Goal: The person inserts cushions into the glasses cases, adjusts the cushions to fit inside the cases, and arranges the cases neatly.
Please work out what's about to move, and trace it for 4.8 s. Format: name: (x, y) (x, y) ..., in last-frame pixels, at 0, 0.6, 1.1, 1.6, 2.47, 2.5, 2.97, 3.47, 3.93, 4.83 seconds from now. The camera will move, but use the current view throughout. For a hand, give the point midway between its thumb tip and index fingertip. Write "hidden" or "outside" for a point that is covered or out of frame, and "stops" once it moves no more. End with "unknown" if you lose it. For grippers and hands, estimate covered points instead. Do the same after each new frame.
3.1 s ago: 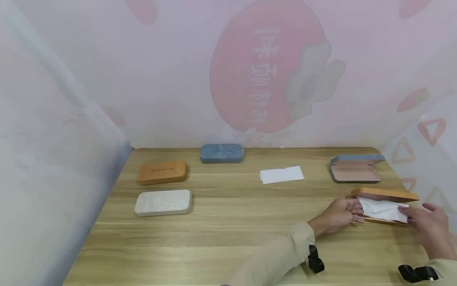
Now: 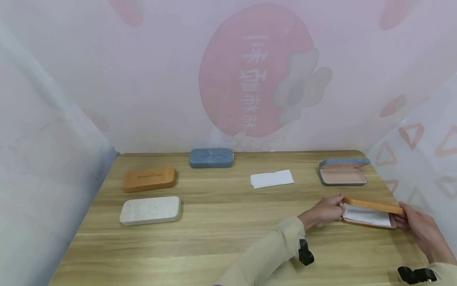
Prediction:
orange glasses case: (371, 213) (370, 213) (370, 214) (370, 215) (365, 221) (365, 221) (357, 222) stops

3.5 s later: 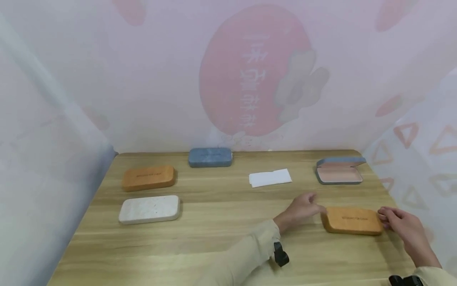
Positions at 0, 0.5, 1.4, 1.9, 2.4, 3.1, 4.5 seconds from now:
blue glasses case with pink lining: (340, 171) (340, 171) (340, 171) (337, 175) (332, 180) (321, 185) (325, 184)
left hand: (313, 200) (309, 184) (319, 178) (312, 181) (305, 186) (278, 187) (237, 178)
right hand: (371, 206) (363, 183) (349, 173) (346, 179) (341, 184) (331, 191) (287, 178)

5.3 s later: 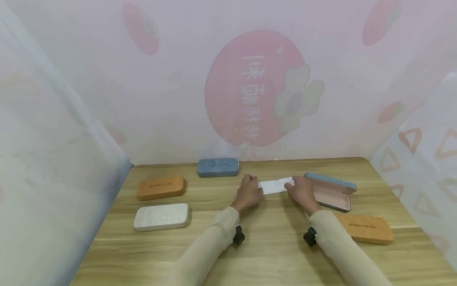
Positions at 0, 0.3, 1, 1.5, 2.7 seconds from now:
white cloth cushion: hidden (275, 186) (273, 186) (272, 187) (293, 193)

